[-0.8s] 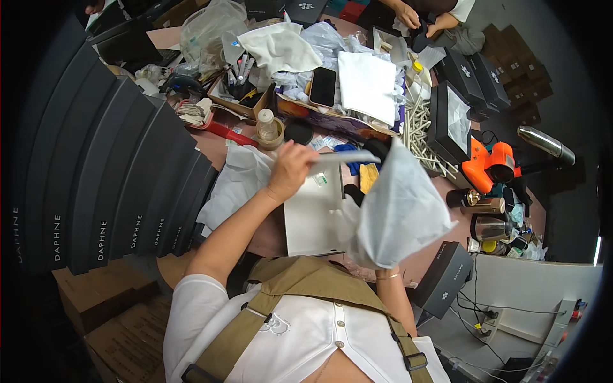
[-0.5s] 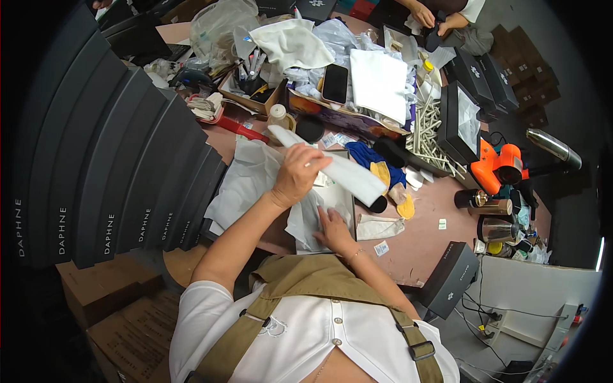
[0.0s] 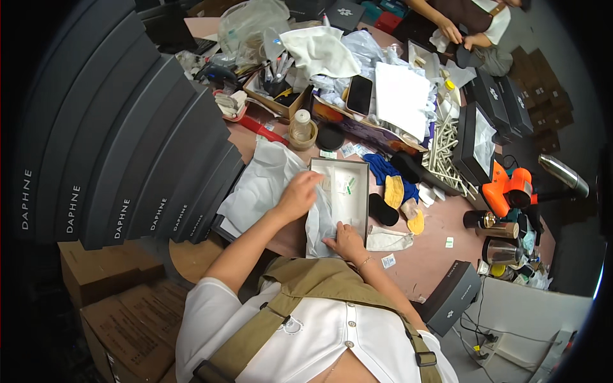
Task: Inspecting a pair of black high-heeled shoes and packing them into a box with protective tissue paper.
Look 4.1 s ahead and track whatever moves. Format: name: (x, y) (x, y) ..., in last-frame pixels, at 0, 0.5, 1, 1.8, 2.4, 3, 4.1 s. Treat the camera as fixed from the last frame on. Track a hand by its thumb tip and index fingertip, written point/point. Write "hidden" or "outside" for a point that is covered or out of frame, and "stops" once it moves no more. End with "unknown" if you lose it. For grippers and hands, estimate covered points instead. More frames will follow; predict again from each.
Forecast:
shoe wrapped in a white dust bag: (321, 228) (327, 226) (286, 227) (275, 219) stops
white protective sheet: (324, 196) (338, 208) (299, 209) (291, 214) stops
open dark gray shoebox: (339, 206) (338, 208) (296, 209) stops
left hand: (313, 193)/(322, 177) (289, 231)/(290, 215) (239, 201)/(234, 187) outside outside outside unknown
right hand: (325, 242)/(340, 223) (360, 241)/(365, 232) (330, 241)/(334, 228) (419, 160)/(415, 154) (413, 147)/(409, 144) (410, 173)/(405, 171) (403, 207)/(397, 205)

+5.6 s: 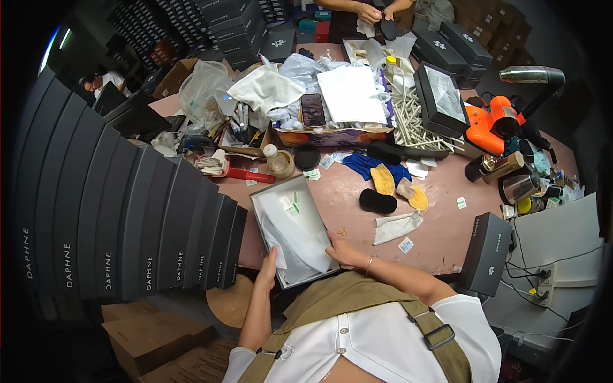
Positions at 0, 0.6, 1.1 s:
right hand: (327, 254)/(330, 236) (335, 247)/(335, 233) (340, 249)/(338, 229)

